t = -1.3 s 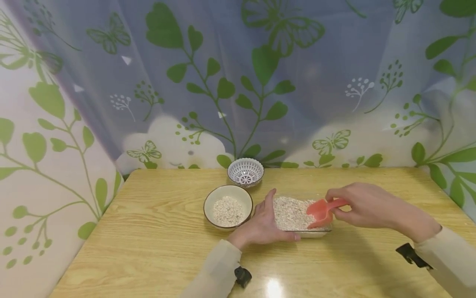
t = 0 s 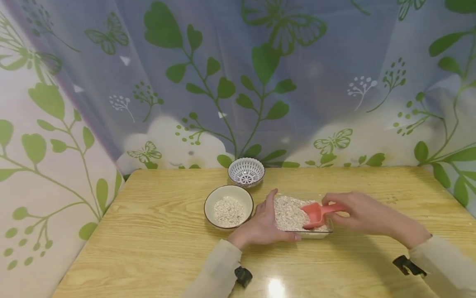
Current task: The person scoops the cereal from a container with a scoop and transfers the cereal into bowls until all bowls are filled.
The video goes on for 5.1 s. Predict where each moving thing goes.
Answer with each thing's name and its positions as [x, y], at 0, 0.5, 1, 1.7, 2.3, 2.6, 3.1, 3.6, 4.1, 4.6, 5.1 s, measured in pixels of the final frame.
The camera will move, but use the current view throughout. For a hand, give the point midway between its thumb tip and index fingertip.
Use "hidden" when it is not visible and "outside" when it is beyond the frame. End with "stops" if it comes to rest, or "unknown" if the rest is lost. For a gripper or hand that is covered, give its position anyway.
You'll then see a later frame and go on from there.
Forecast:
pink plastic scoop: [316, 214] [313, 214] [309, 213] [314, 212] [317, 202] [316, 201] [314, 198] [311, 194] [300, 192] [282, 191] [265, 192]
right hand: [319, 211] [316, 212] [311, 211] [320, 209] [328, 203] [328, 204] [326, 200] [323, 196] [313, 193] [295, 194] [278, 194]

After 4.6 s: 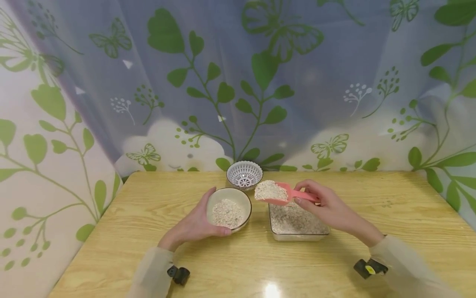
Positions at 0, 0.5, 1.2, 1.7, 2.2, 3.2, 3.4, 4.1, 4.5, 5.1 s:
pink plastic scoop: [280, 194] [264, 195] [242, 201] [242, 196] [238, 196] [248, 196] [246, 199] [262, 192] [290, 195] [318, 203]
left hand: [223, 205] [224, 205] [225, 205] [225, 204] [225, 205] [225, 204] [224, 204] [225, 196] [257, 203] [283, 207]
right hand: [292, 196] [276, 197] [255, 200] [255, 196] [253, 198] [260, 197] [262, 198] [274, 196] [302, 197] [330, 201]

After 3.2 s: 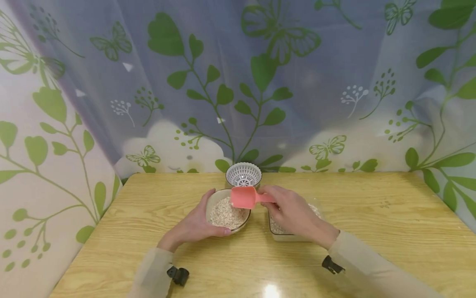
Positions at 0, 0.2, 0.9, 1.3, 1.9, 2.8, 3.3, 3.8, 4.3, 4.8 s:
pink plastic scoop: [247, 197] [245, 200] [261, 192] [289, 196] [317, 203] [323, 205] [322, 218] [311, 222] [303, 219] [302, 218]
left hand: [224, 205] [223, 205] [225, 197] [256, 204] [282, 207] stops
right hand: [259, 198] [261, 198] [273, 196] [301, 197] [328, 201] [328, 202] [322, 211] [314, 219] [306, 216] [306, 216]

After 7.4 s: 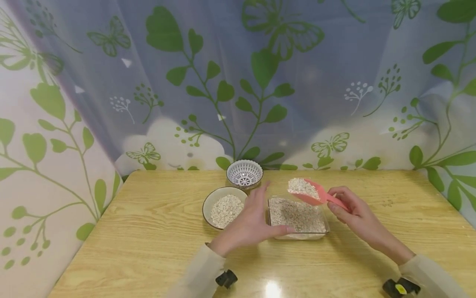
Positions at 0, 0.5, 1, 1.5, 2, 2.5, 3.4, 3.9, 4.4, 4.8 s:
pink plastic scoop: [312, 192] [305, 188] [288, 186] [261, 187] [242, 197] [235, 202] [242, 193] [253, 192] [284, 183] [309, 193]
cream bowl with dark rim: [226, 209] [226, 209] [227, 209] [228, 209] [228, 209] [228, 209] [228, 209] [227, 209] [225, 208] [201, 204]
left hand: [278, 199] [235, 188] [221, 200] [223, 203] [223, 203] [223, 203] [225, 203] [236, 201] [234, 200] [213, 197]
right hand: [323, 197] [315, 193] [300, 191] [274, 189] [256, 193] [250, 197] [259, 193] [266, 194] [297, 189] [320, 195]

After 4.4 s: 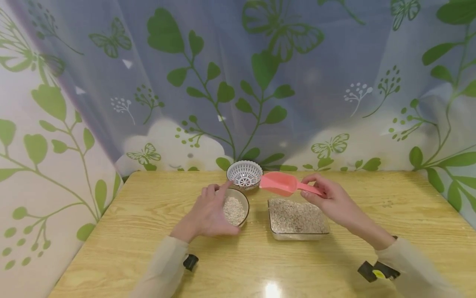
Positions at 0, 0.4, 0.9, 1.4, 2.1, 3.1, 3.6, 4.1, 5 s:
pink plastic scoop: [284, 184] [309, 193] [316, 205] [303, 207] [303, 214] [312, 215] [314, 215] [321, 211] [296, 215]
cream bowl with dark rim: [225, 209] [201, 205] [186, 205] stops
black-and-white patterned bowl: [245, 175] [245, 175] [245, 175] [245, 175] [246, 175] [247, 176] [248, 204] [241, 213] [238, 213]
left hand: [234, 201] [214, 197] [199, 196] [214, 186] [251, 170] [249, 171] [250, 197] [245, 206] [280, 208]
right hand: [297, 189] [320, 195] [327, 204] [313, 205] [311, 210] [322, 211] [325, 211] [329, 208] [305, 212]

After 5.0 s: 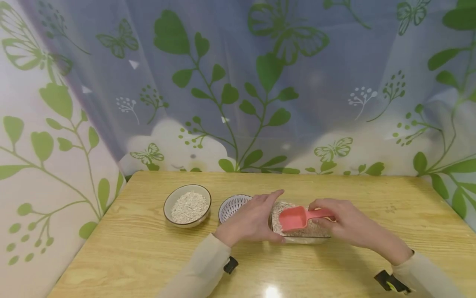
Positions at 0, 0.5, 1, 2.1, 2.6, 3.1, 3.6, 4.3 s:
pink plastic scoop: [298, 218] [327, 213] [334, 220] [315, 217] [315, 215] [326, 202] [325, 198] [316, 196]
rectangular glass cereal container: [300, 222] [310, 221] stops
left hand: [282, 211] [294, 212] [291, 213] [292, 211] [292, 211] [291, 211] [291, 198] [242, 200]
right hand: [308, 215] [333, 210] [336, 217] [319, 215] [322, 213] [337, 206] [336, 202] [327, 200]

